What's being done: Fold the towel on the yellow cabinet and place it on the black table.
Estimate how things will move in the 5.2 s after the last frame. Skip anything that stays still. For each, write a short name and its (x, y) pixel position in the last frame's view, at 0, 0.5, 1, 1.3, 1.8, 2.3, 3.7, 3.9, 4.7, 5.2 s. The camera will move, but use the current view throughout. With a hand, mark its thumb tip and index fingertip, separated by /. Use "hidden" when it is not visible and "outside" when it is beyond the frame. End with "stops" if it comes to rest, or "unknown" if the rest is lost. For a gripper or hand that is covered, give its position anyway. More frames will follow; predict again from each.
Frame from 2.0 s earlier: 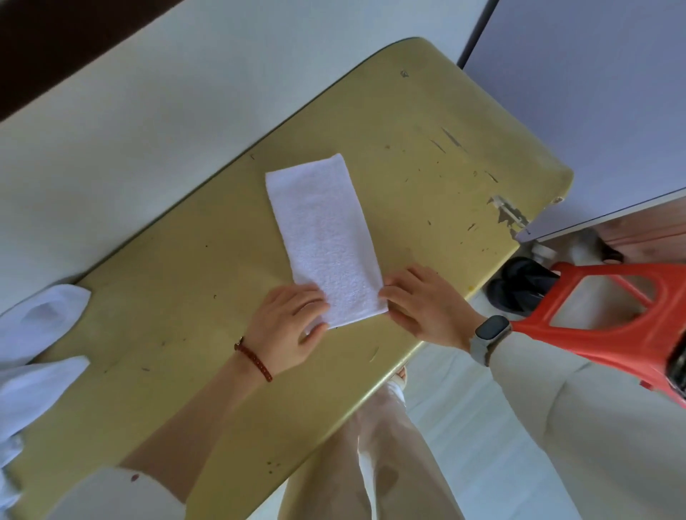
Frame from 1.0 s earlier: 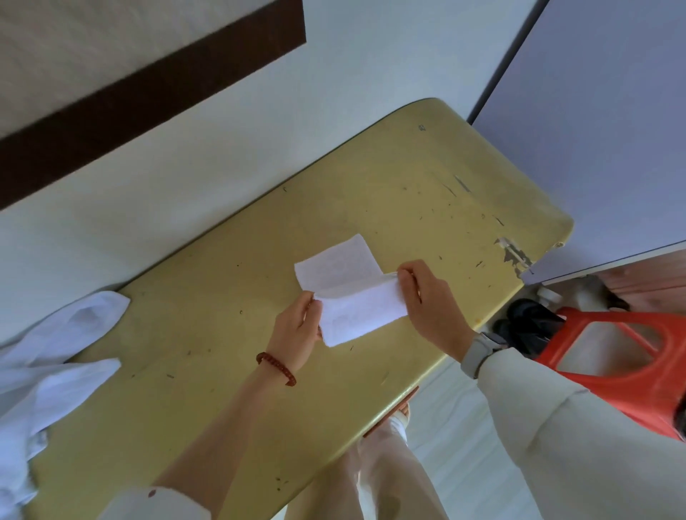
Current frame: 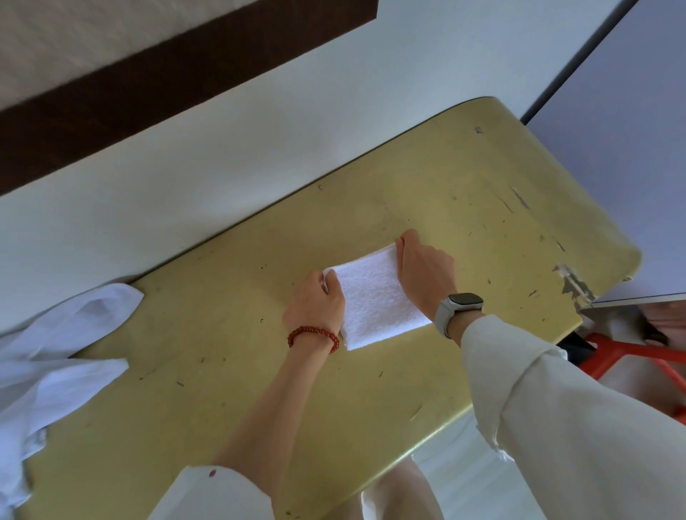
small white towel: (374, 296) (376, 296) (374, 297) (374, 297) (369, 296) (299, 347) hidden hidden hidden hidden
left hand: (323, 269)/(328, 294) (323, 283)/(319, 270) (361, 312)/(348, 277) (354, 320)/(349, 284) (354, 324)/(341, 284) (306, 346)/(280, 295) unknown
right hand: (402, 237)/(408, 247) (412, 233)/(414, 233) (393, 301)/(394, 268) (412, 270)/(412, 264) (400, 283)/(405, 284) (318, 324)/(301, 306) unknown

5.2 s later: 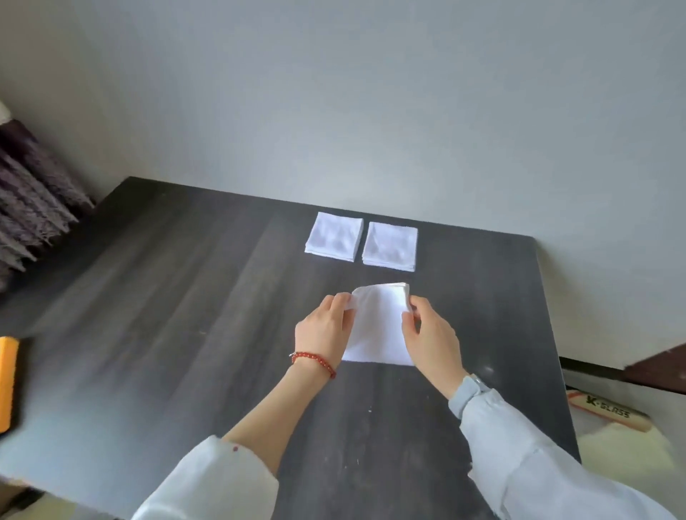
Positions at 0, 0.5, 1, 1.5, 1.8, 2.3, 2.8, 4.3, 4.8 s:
small white towel: (378, 324) (390, 238) (392, 242) (391, 245) (391, 245) (391, 245) hidden hidden hidden
left hand: (344, 308)/(345, 304) (369, 216)/(368, 217) (371, 225)/(375, 218) (374, 228)/(371, 211) (360, 241)/(357, 225) outside/(574, 518) unknown
right hand: (408, 313)/(406, 302) (412, 230)/(414, 225) (417, 242)/(415, 221) (412, 235)/(413, 224) (416, 247)/(406, 246) outside unknown

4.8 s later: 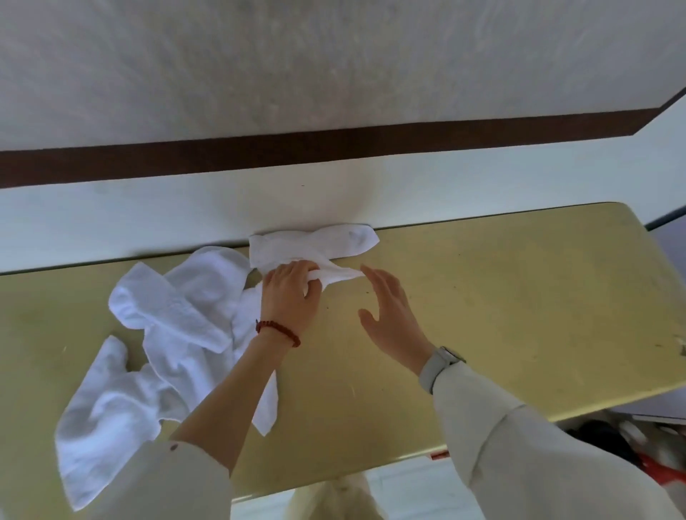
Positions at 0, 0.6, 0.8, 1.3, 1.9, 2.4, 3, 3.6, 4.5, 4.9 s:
small white towel: (309, 277) (443, 273) (578, 230) (516, 345) (504, 339) (498, 343) (503, 340) (490, 342) (500, 341) (507, 341)
left hand: (312, 275)/(313, 275) (424, 200)/(431, 200) (510, 162)/(515, 159) (458, 359)/(460, 360) (447, 290)/(445, 306) (437, 298)/(440, 293) (439, 285)/(434, 283) (469, 338)/(466, 313) (483, 336)/(472, 307) (481, 334)/(467, 311)
right hand: (362, 309)/(359, 267) (550, 232)/(536, 230) outside/(679, 194) (587, 400)/(567, 391) (575, 326)/(564, 328) (564, 329)/(558, 326) (576, 328)/(573, 316) (517, 347)/(513, 325) (560, 350)/(560, 357) (569, 339)/(562, 345)

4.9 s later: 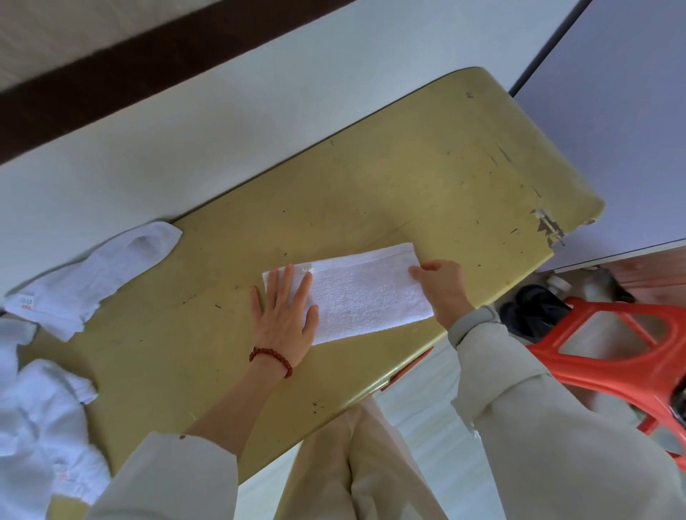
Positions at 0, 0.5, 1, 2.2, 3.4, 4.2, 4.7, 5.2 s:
small white towel: (354, 294) (337, 293) (340, 292) (333, 292) (333, 288) (320, 281) stops
left hand: (315, 304)/(307, 276) (315, 329)/(295, 286) (313, 335)/(293, 295) (309, 326)/(293, 301) (317, 310)/(299, 277) (307, 302)/(286, 267) stops
right hand: (413, 268)/(412, 274) (334, 283)/(339, 272) (312, 302)/(310, 286) (338, 305)/(342, 275) (363, 286)/(368, 295) (354, 308)/(350, 270) (359, 298)/(356, 270) (370, 317)/(353, 278)

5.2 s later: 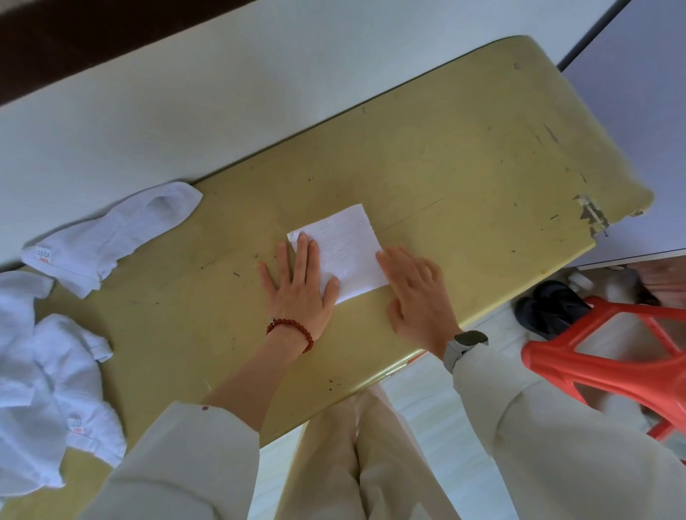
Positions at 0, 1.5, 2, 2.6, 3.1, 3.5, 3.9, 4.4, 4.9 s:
small white towel: (343, 254) (306, 287) outside hidden hidden hidden hidden hidden hidden
left hand: (330, 278)/(307, 239) (282, 294)/(271, 254) outside unknown
right hand: (395, 296)/(380, 254) (315, 251)/(306, 242) outside unknown

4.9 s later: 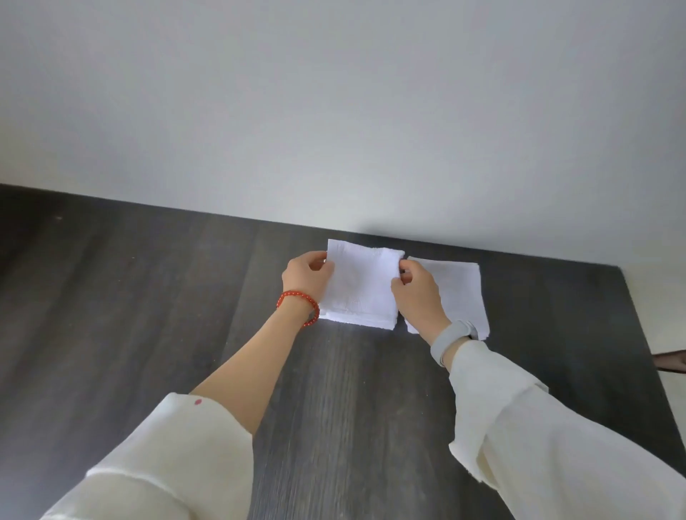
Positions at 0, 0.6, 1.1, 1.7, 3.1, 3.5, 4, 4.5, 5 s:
left hand: (327, 262)/(327, 251) (353, 272)/(346, 240) (358, 247)/(353, 212) unknown
right hand: (399, 277)/(391, 269) (375, 286)/(384, 266) (432, 273)/(423, 258) unknown

